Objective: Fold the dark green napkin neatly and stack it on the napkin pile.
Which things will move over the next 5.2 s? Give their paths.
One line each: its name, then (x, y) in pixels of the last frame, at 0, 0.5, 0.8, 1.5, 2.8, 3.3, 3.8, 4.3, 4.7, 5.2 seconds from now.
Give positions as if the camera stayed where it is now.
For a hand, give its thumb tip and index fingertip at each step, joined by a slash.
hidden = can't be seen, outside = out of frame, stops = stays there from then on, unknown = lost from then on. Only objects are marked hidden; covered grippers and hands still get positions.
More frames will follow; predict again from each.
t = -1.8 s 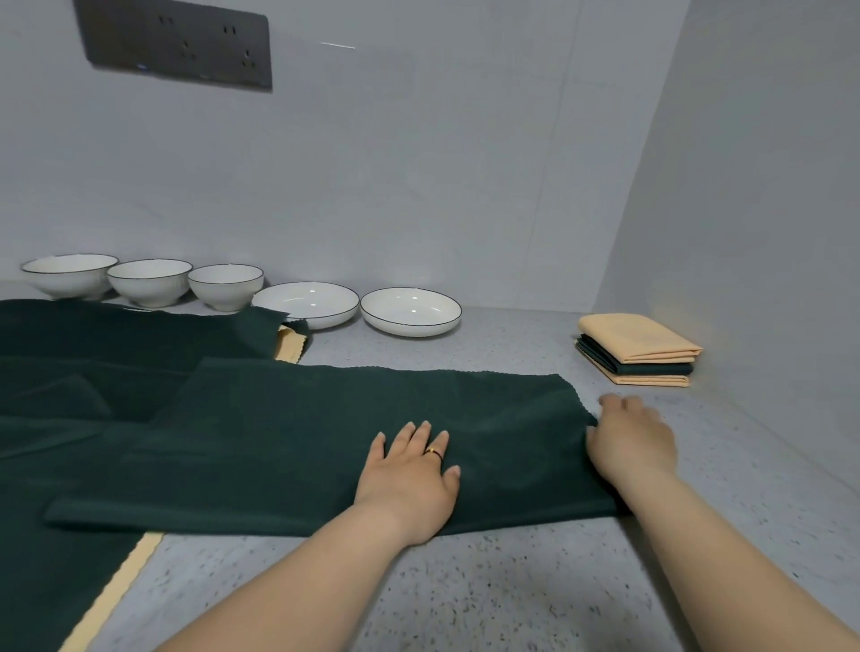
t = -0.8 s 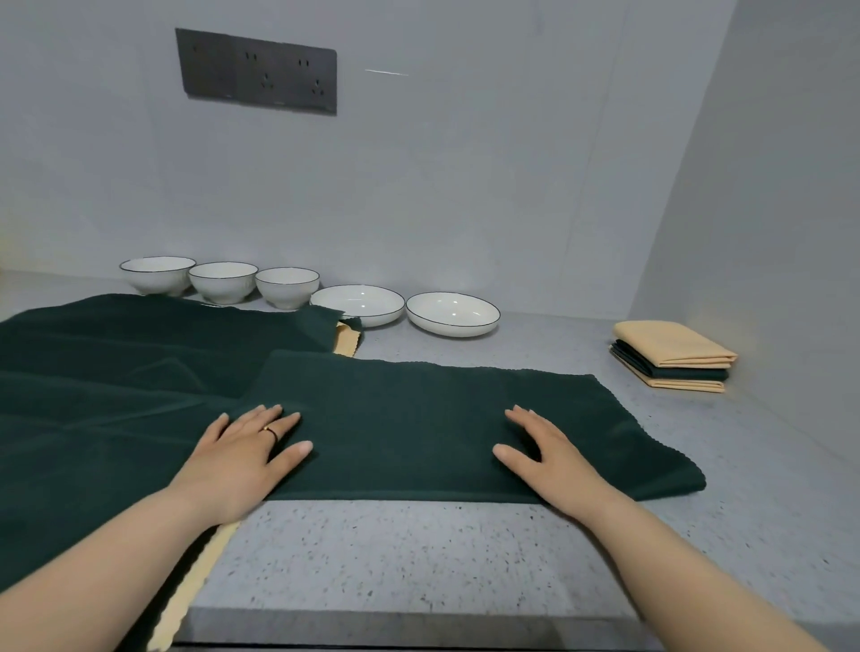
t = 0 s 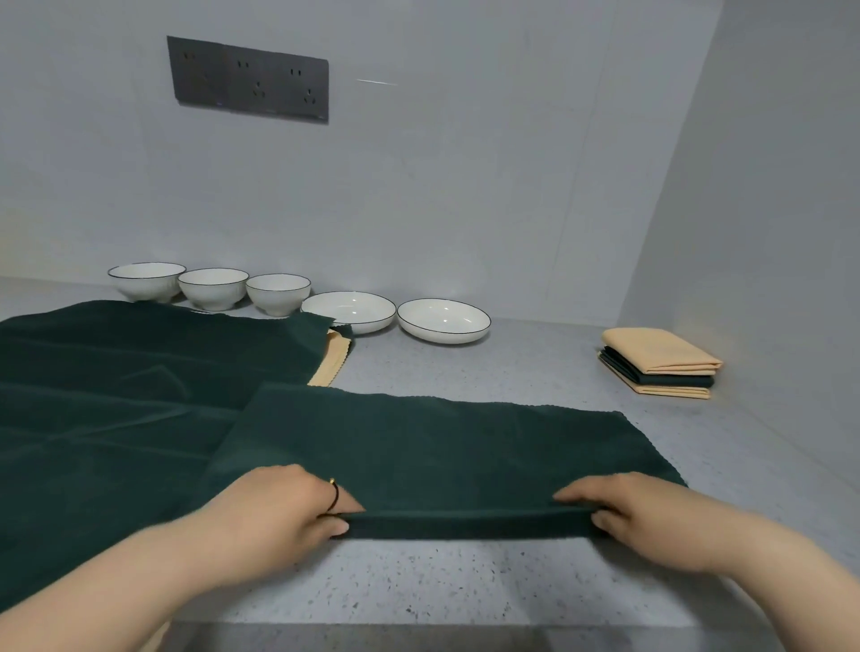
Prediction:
dark green cloth napkin: (443, 464) (442, 440) (440, 439) (440, 440) (436, 439) (422, 431) (429, 443) (432, 453) (440, 508) (487, 499)
left hand: (347, 510)/(362, 524) (362, 391)/(364, 393) (362, 385)/(369, 389) (416, 407)/(413, 379) (383, 412)/(378, 378) (322, 396)/(323, 372) (317, 451)/(311, 448) (357, 506)/(357, 511) (363, 585)/(325, 623) (411, 444)/(469, 427)
right hand: (578, 500)/(535, 497) (535, 399)/(527, 407) (529, 396)/(518, 401) (535, 402)/(522, 411) (565, 419)/(597, 404) (496, 446)/(493, 428) (499, 442)/(484, 435) (422, 584)/(417, 480) (457, 637)/(406, 580) (493, 570)/(491, 576)

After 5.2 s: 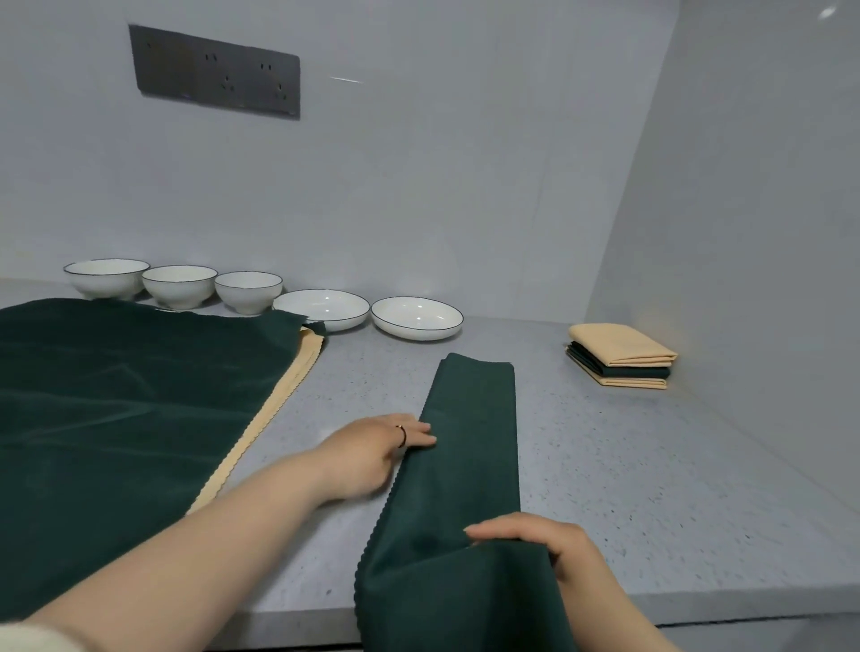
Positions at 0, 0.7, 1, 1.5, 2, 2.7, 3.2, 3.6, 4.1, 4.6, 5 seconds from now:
dark green cloth napkin: (457, 484) (460, 385) (442, 390) (435, 398) (429, 399) (430, 394) (438, 403) (443, 407) (435, 401) (431, 394) (431, 395)
left hand: (384, 435)/(440, 418) (423, 461)/(416, 490) (414, 414)/(415, 407) (392, 381)/(391, 354) (407, 388)/(378, 349) (402, 406)/(399, 383) (406, 409)/(402, 378) (416, 402)/(402, 371) (412, 404)/(386, 355) (442, 424)/(447, 380) (455, 454)/(448, 400)
right hand: (461, 547)/(460, 553) (494, 357)/(483, 353) (463, 349)/(451, 347) (445, 357)/(433, 360) (435, 354)/(424, 363) (469, 412)/(495, 414) (477, 422)/(500, 430) (474, 389)/(484, 391) (454, 380)/(446, 375) (445, 376)/(437, 374) (457, 402)/(459, 402)

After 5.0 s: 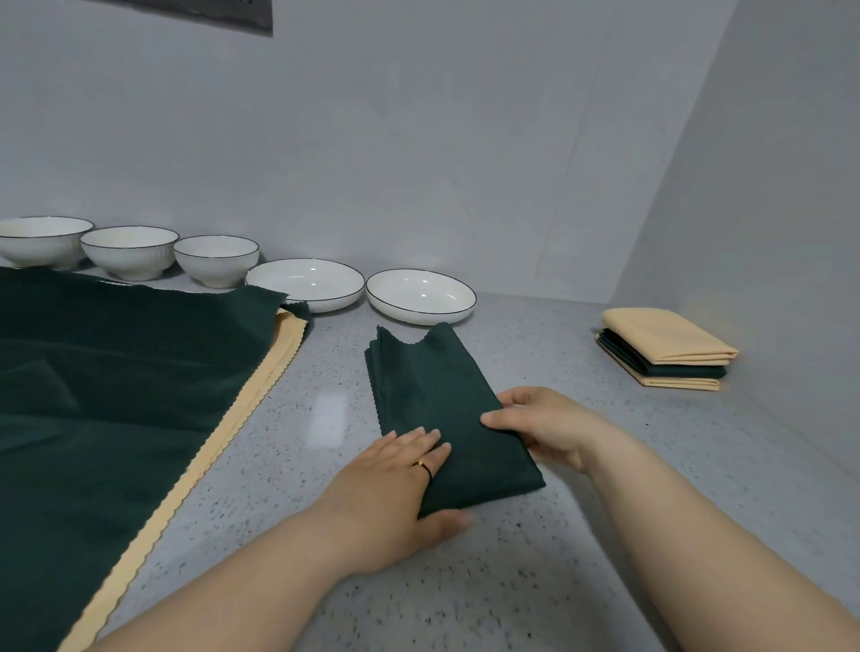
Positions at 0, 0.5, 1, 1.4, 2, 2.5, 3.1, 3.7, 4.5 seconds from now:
dark green cloth napkin: (443, 410) (464, 445) (443, 461) (447, 458) (441, 457) (452, 498) (436, 442) (419, 418) (412, 437)
left hand: (477, 499)/(466, 417) (378, 615)/(410, 566) outside/(402, 626) (413, 592)/(438, 589) (385, 488)/(426, 450) (428, 593)/(448, 475) (380, 467)/(387, 475) (376, 396)/(350, 347) (398, 358)/(400, 363)
right hand: (477, 418)/(479, 418) (499, 476)/(515, 419) (447, 450)/(444, 408) (442, 385)/(436, 361) (511, 518)/(471, 439) (499, 518)/(466, 515) (475, 470)/(473, 468) (459, 419)/(478, 435) (450, 415)/(475, 445)

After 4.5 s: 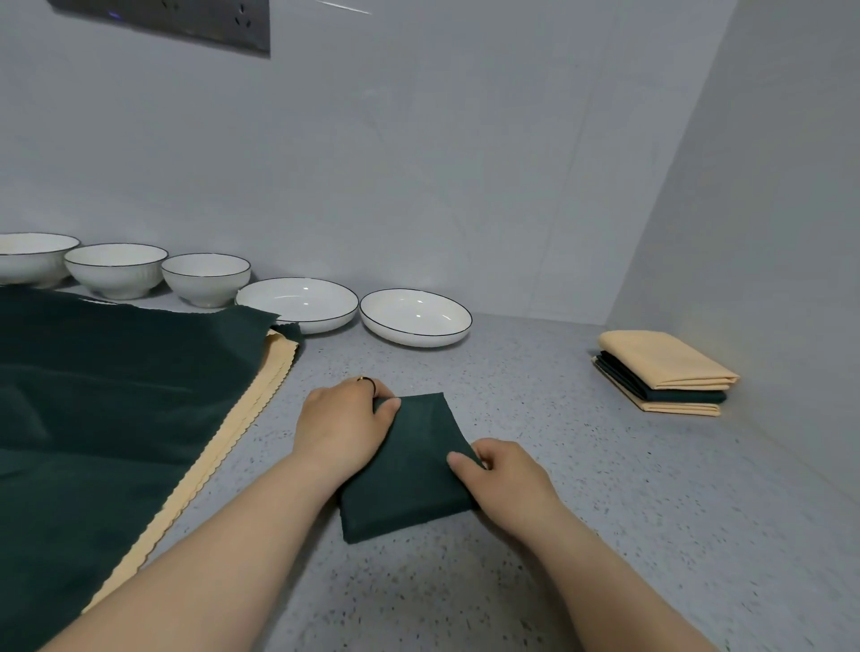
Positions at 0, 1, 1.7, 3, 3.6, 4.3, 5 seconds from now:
dark green cloth napkin: (406, 468) (411, 474) (408, 508) (658, 378) (658, 336) (646, 358) (673, 355)
left hand: (392, 384)/(394, 388) (417, 448)/(406, 403) (412, 462)/(402, 421) (616, 373)/(587, 339) (625, 337)/(615, 312) (621, 349)/(610, 333) (379, 469)/(387, 484)
right hand: (446, 444)/(473, 478) (427, 449)/(410, 395) (436, 465)/(449, 420) (692, 362)/(686, 354) (707, 327)/(691, 314) (655, 345)/(648, 350) (526, 398)/(508, 390)

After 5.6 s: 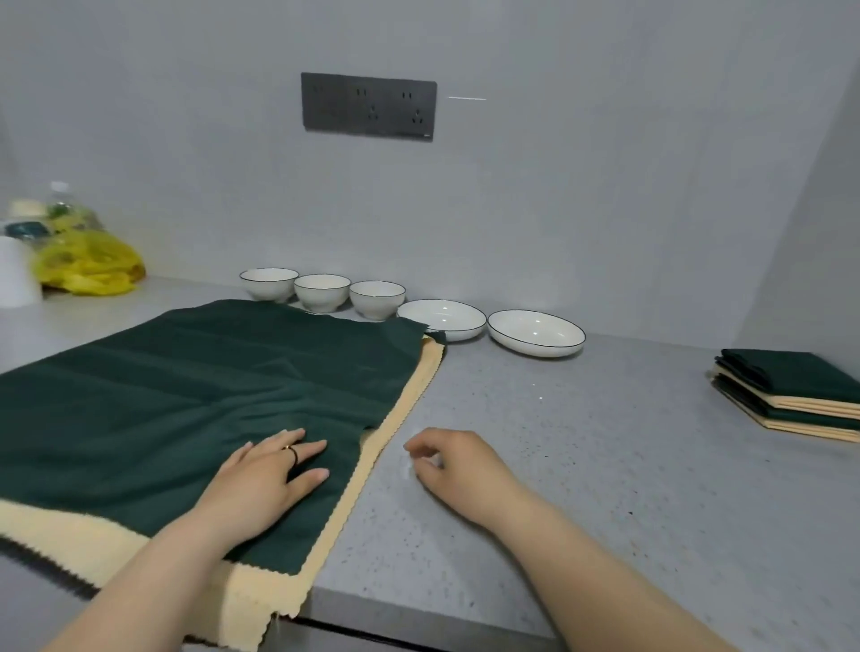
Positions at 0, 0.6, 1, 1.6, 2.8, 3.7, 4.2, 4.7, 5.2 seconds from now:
dark green cloth napkin: (202, 403) (208, 390) (245, 399) (455, 504) (499, 480) (533, 513) (514, 491) (500, 483) (491, 485)
left hand: (329, 451)/(330, 415) (311, 421)/(331, 428) (251, 444)/(266, 437) (426, 548)/(407, 549) (431, 419)/(428, 420) (511, 432)/(501, 435) (398, 423)/(400, 416) (378, 385)/(383, 388) (373, 385)/(376, 374)
right hand: (414, 449)/(399, 433) (326, 469)/(316, 480) (477, 402)/(489, 430) (767, 571)/(806, 622) (676, 473)/(683, 476) (536, 465)/(523, 439) (568, 447)/(571, 454) (543, 403)/(538, 411) (535, 398)/(530, 404)

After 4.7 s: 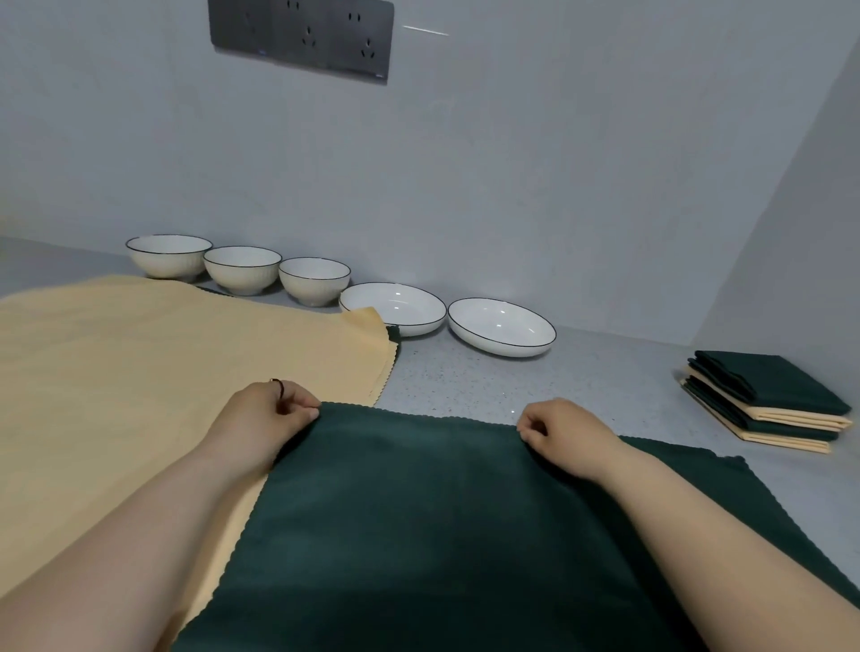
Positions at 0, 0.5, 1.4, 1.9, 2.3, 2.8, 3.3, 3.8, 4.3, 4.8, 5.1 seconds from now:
dark green cloth napkin: (470, 531) (458, 530) (505, 540) (528, 541) (547, 557) (531, 548) (548, 558) (556, 541) (544, 500) (515, 464) (512, 463)
left hand: (313, 406)/(320, 411) (306, 405)/(310, 389) (297, 388)/(303, 375) (556, 612)/(533, 518) (528, 626)/(485, 520) (422, 596)/(403, 502) (409, 588)/(395, 495) outside (429, 441)/(430, 459) (423, 393)/(426, 398) (429, 390)/(430, 392)
right hand: (521, 424)/(516, 434) (510, 415)/(504, 423) (537, 507)/(520, 493) (537, 537)/(519, 492) (622, 575)/(596, 498) (729, 568)/(714, 506) outside/(577, 578) (704, 615)/(616, 559) (667, 480)/(671, 488) (620, 430)/(604, 434) (615, 428)/(597, 428)

